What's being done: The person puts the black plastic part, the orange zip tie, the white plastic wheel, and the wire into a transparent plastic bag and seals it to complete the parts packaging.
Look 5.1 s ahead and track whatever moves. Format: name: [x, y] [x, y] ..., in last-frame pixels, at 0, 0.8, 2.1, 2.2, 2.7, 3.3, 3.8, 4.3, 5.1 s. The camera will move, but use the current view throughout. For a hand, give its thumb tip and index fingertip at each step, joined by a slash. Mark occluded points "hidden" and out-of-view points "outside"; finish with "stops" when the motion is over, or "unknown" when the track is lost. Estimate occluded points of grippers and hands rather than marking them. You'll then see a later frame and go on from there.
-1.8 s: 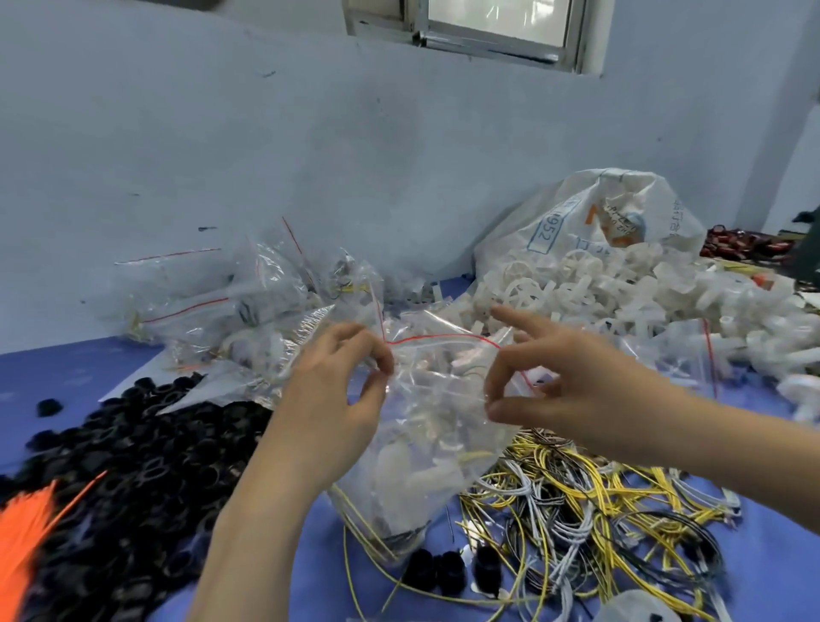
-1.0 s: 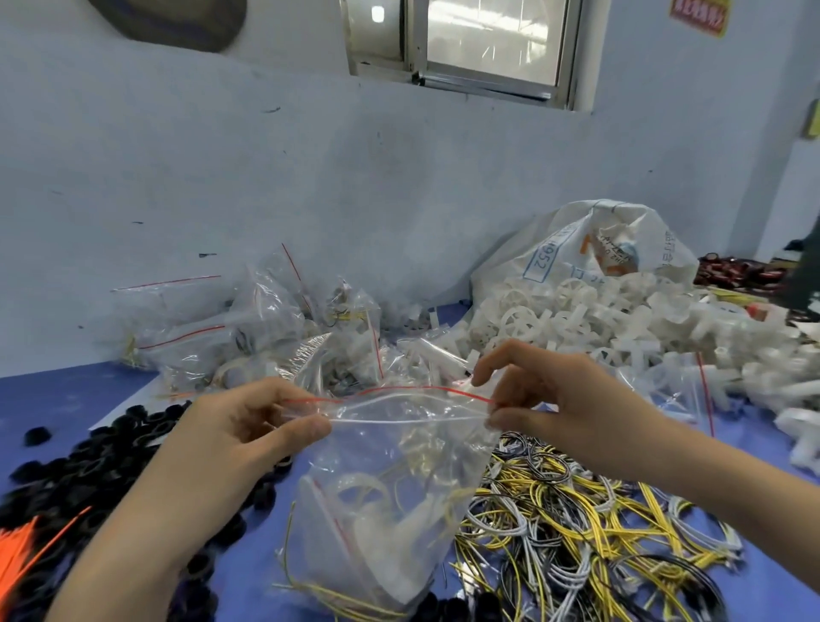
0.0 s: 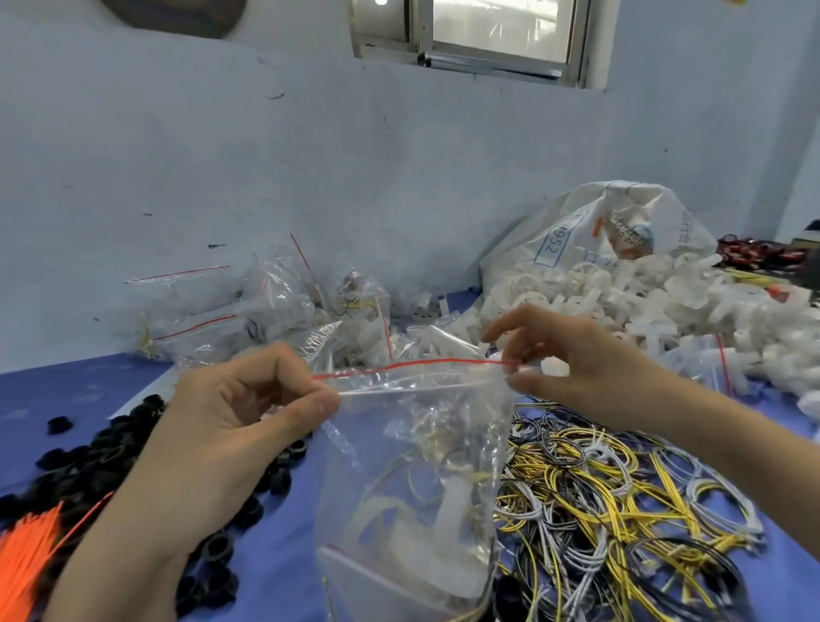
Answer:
clear zip bag filled with parts: [413, 494] [435, 516] [414, 498] [385, 491] [306, 510] [297, 235] [307, 266] stops
clear zip bag with red seal: hidden hidden hidden hidden hidden outside outside outside [184, 545]
black plastic ring part: hidden hidden hidden hidden hidden hidden [289, 582] [298, 562] [312, 533]
left hand: [358, 409]/[327, 412] [393, 410]/[387, 409] [338, 397]/[317, 420] [297, 378]/[281, 397] [198, 396]/[213, 423] [161, 441]/[183, 453] [125, 431]/[121, 411] outside [246, 526]/[253, 470]
right hand: [504, 383]/[483, 344] [386, 412]/[389, 410] [520, 394]/[541, 398] [526, 387]/[541, 392] [313, 529]/[337, 506] [367, 206]/[348, 242] [257, 579]/[260, 561] [264, 587]/[252, 579] [319, 530]/[301, 519]

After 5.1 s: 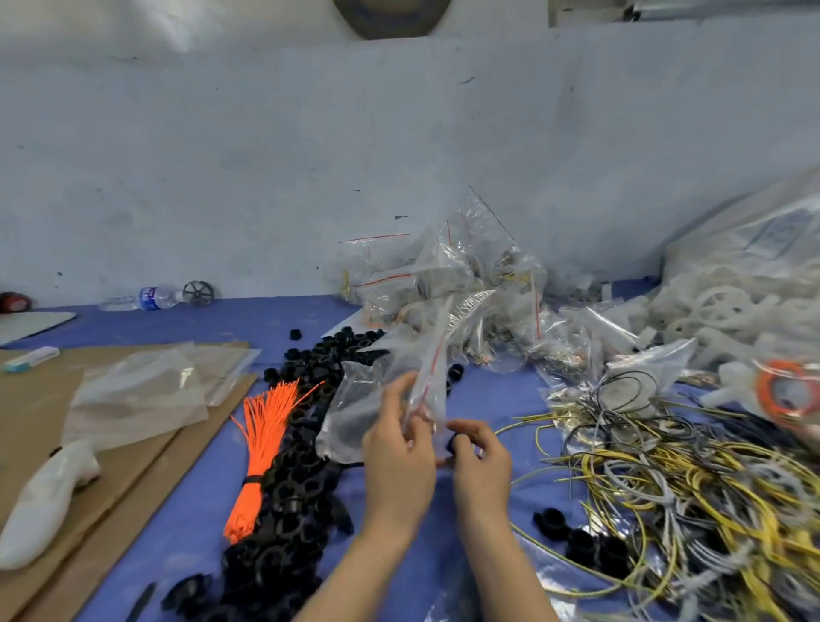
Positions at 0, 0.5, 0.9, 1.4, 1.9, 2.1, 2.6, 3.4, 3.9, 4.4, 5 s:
clear zip bag with red seal: [391, 391] [422, 420] [426, 424] [422, 430] [403, 412] [393, 426] [431, 428] [408, 393] [408, 398] [423, 423] [464, 439]
black plastic ring part: [454, 444] [485, 464] [484, 458] [482, 449] [480, 440] [464, 444] [457, 446] [446, 451] [442, 450] hidden hidden
small clear packet of hardware: hidden hidden hidden hidden hidden hidden [565, 364] [560, 351] [548, 313] [493, 469] [472, 436]
left hand: [412, 416]/[423, 377] [434, 472]/[456, 438] [455, 463]/[451, 444] [425, 451]/[424, 465] [444, 457]/[436, 467] [437, 455]/[432, 466] [436, 458]/[434, 464] [439, 451]/[434, 468] [431, 447]/[427, 464] [449, 448]/[449, 473] [443, 450]/[447, 473]
right hand: [459, 445]/[447, 430] [475, 419]/[469, 429] [454, 439]/[457, 445] [442, 443]/[458, 460] [483, 410]/[470, 428] [464, 443]/[448, 414] [464, 459]/[456, 425] [545, 355]/[540, 338] [567, 298]/[553, 302] [484, 447]/[470, 453] [454, 452]/[448, 464]

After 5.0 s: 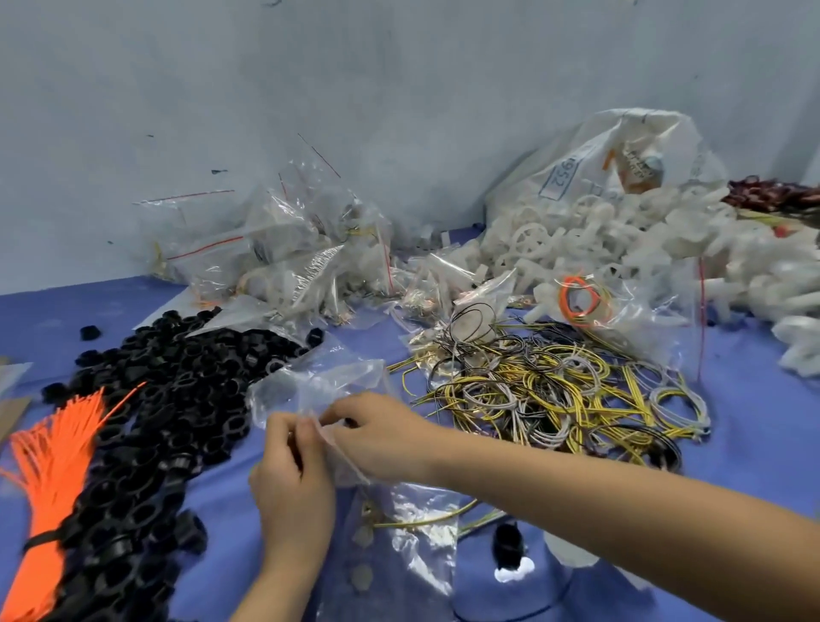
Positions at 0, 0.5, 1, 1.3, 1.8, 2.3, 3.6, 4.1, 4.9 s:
clear zip bag with red seal: [320, 404] [336, 407] [342, 413] stops
small clear packet of hardware: [336, 400] [358, 387] [363, 423] [360, 421] [363, 421] stops
left hand: [305, 424]/[313, 447] [345, 434]/[349, 448] [317, 431]/[332, 440] [315, 431]/[325, 442] [320, 430]/[330, 441] [320, 430]/[326, 441] [322, 428]/[329, 435] stops
right hand: [318, 422]/[314, 437] [339, 427]/[333, 422] [516, 396]/[496, 393] [504, 377]/[500, 377] [585, 321]/[568, 324] [568, 354]/[568, 339] [580, 233]/[527, 261] [551, 273]/[546, 321] [483, 378]/[496, 369]

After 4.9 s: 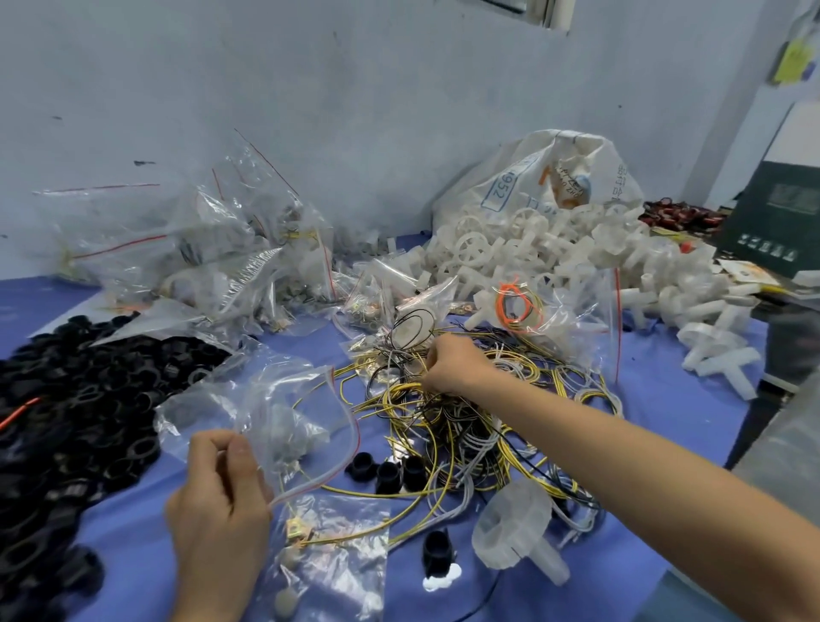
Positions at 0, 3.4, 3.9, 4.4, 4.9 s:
clear zip bag with red seal: [263, 419] hidden [267, 419] [256, 415] [274, 390]
coiled yellow wire: [429, 378] hidden hidden [209, 401] hidden
white plastic wheels: hidden hidden [345, 430] [281, 398] [264, 415]

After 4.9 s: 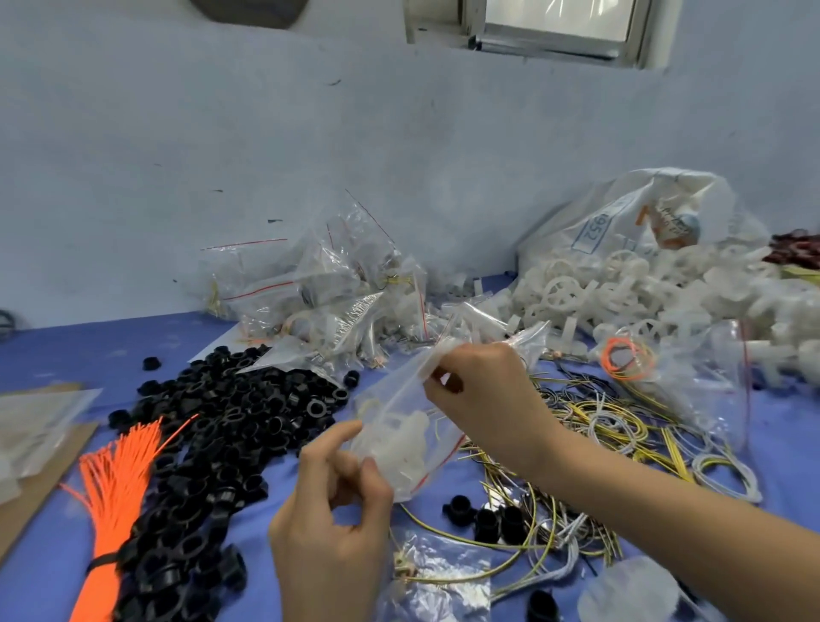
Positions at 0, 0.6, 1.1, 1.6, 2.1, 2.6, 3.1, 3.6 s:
clear zip bag with red seal: [404, 430] [423, 412] [409, 425] [407, 438] [413, 442] [415, 446] [415, 441] [410, 422]
white plastic wheels: [395, 451] [414, 442] [411, 448] [411, 451] [423, 452] [426, 458] [426, 454] [423, 448]
left hand: [374, 456]/[371, 416] [402, 436]/[372, 444] [381, 358]/[385, 349] [397, 375]/[374, 377] [392, 376]/[361, 395] [403, 384]/[373, 403] [397, 377]/[368, 401] [356, 357]/[323, 380]
right hand: [431, 370]/[438, 384] [488, 338]/[473, 335] [394, 386]/[380, 349] [383, 374]/[377, 366] [390, 384]/[388, 375] [399, 391]/[399, 380] [425, 375]/[438, 375] [508, 341]/[518, 345]

